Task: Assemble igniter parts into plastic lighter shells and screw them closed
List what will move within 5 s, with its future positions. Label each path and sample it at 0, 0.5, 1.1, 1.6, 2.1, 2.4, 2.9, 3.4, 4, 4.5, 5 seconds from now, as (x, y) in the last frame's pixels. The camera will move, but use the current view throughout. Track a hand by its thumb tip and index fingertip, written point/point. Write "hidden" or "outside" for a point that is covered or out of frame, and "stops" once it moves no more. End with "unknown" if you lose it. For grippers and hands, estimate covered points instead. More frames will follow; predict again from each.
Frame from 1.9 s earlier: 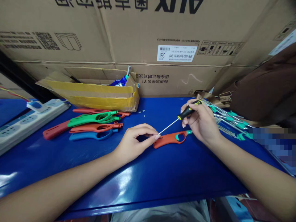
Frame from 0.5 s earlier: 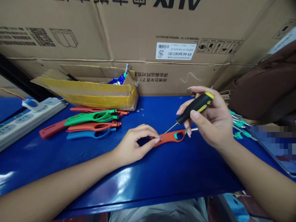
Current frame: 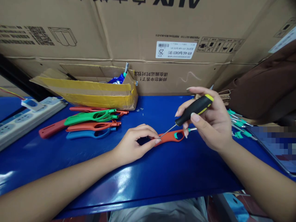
black and yellow screwdriver: (190, 113) (189, 113) (179, 121) (179, 123) (178, 124) (178, 124) (176, 124) (158, 119) (166, 121) (168, 123) (171, 126)
left hand: (160, 141)/(162, 141) (159, 148)/(163, 137) stops
right hand: (191, 116)/(192, 92) (183, 118)/(198, 93) (171, 131)/(180, 105) (171, 133)/(180, 106) (172, 133)/(178, 108) (172, 133)/(177, 107) (170, 133)/(175, 107) (157, 130)/(149, 101) (163, 127)/(156, 101) (167, 123)/(159, 103) (170, 129)/(163, 110)

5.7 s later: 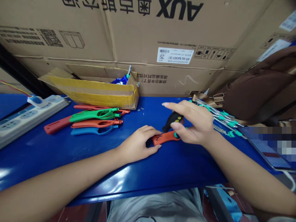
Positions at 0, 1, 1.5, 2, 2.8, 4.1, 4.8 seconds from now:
right hand: (169, 124)/(162, 106) (163, 125)/(162, 109) (173, 121)/(159, 107) (166, 127)/(160, 106) (171, 121)/(157, 107) (165, 128)/(162, 116) (164, 122)/(160, 113)

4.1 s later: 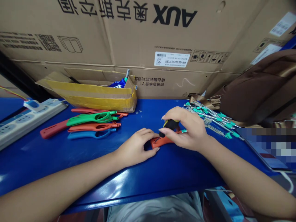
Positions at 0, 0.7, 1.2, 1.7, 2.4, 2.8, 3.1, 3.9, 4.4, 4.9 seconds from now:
black and yellow screwdriver: (168, 126) (164, 123) (162, 125) (161, 125) (191, 115) (206, 127) stops
assembled orange lighter: (165, 140) (166, 140) (162, 141) (158, 142) (161, 133) (160, 101) (158, 100) (154, 100) stops
orange lighter shell half: hidden hidden hidden hidden hidden hidden hidden hidden (128, 130) (147, 138)
orange lighter shell half: hidden hidden hidden hidden hidden hidden hidden hidden (128, 131) (146, 140)
green lighter shell: (91, 119) (91, 119) (91, 119) (91, 119) (91, 119) (91, 119) (91, 119) (83, 124) (78, 128) (81, 135)
blue lighter shell: (90, 134) (90, 134) (90, 134) (90, 134) (90, 134) hidden hidden hidden hidden (107, 164)
left hand: (158, 148)/(161, 140) (158, 148)/(159, 141) (159, 148)/(159, 142) (157, 146)/(159, 141) (157, 136)/(159, 138) (157, 103)/(157, 103) (158, 103)/(158, 99) (127, 129)/(132, 124) (133, 133)/(137, 130) (142, 143)/(146, 135)
right hand: (162, 131)/(159, 119) (161, 126)/(157, 117) (161, 130)/(152, 112) (159, 133)/(151, 119) (191, 117)/(185, 113) (199, 123)/(196, 121) (199, 123)/(196, 121) (190, 114)/(190, 112) (179, 117)/(178, 118) (161, 147)/(152, 133)

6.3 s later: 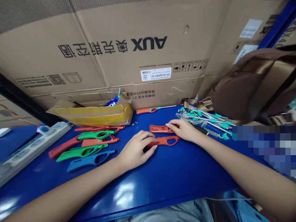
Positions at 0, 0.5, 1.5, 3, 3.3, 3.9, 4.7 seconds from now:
orange lighter shell half: (161, 129) (155, 132) stops
orange lighter shell half: (162, 141) (158, 149) (160, 143) (156, 142) (154, 142) (157, 143) (156, 145)
metal igniter tube with white wire: hidden hidden (184, 119) (172, 125) (165, 132) (168, 139) (165, 143)
left hand: (155, 146)/(158, 143) (146, 139)/(154, 137) (148, 141)/(152, 141) (151, 148)/(155, 138) (152, 142)/(148, 127) (151, 143)/(156, 140) (150, 142)/(155, 140)
right hand: (165, 124)/(168, 130) (164, 143)/(165, 143) (184, 118)/(184, 115) (174, 128)/(175, 127) (168, 135)/(169, 137) (172, 140)/(172, 140) (170, 147)/(168, 148)

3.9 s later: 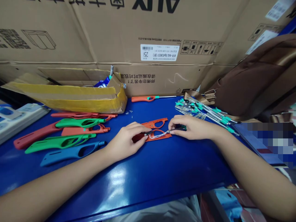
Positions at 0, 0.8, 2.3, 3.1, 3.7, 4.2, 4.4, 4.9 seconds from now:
orange lighter shell half: (155, 136) (154, 138) (153, 142) (152, 138) stops
metal igniter tube with white wire: (166, 133) (164, 136) (173, 137) (171, 138) (159, 140) (161, 140) stops
left hand: (147, 136)/(153, 132) (147, 135)/(152, 133) (153, 150)/(155, 139) (151, 142)/(155, 133) (148, 135)/(152, 135) stops
right hand: (172, 133)/(171, 133) (169, 141)/(167, 142) (179, 135)/(180, 139) (170, 139)/(173, 140) (158, 140)/(158, 143) (157, 142)/(157, 139) (158, 141)/(158, 141) (158, 145)/(159, 142)

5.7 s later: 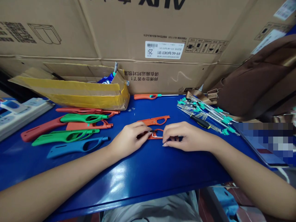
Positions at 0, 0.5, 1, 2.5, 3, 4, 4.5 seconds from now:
metal igniter tube with white wire: (170, 138) (163, 138) (163, 139) (180, 134) (180, 134) (180, 134) hidden
small teal plastic trigger: hidden hidden hidden (182, 106) (169, 123) (174, 122) (161, 134)
left hand: (150, 133)/(153, 133) (151, 135)/(155, 134) (153, 139)/(156, 130) (152, 136)/(155, 131) (152, 138)/(156, 133) stops
right hand: (165, 147)/(165, 148) (158, 134)/(155, 132) (159, 134)/(155, 135) (180, 104)/(183, 105) (167, 127)/(172, 122) (176, 124)/(180, 123) (165, 135)/(165, 137)

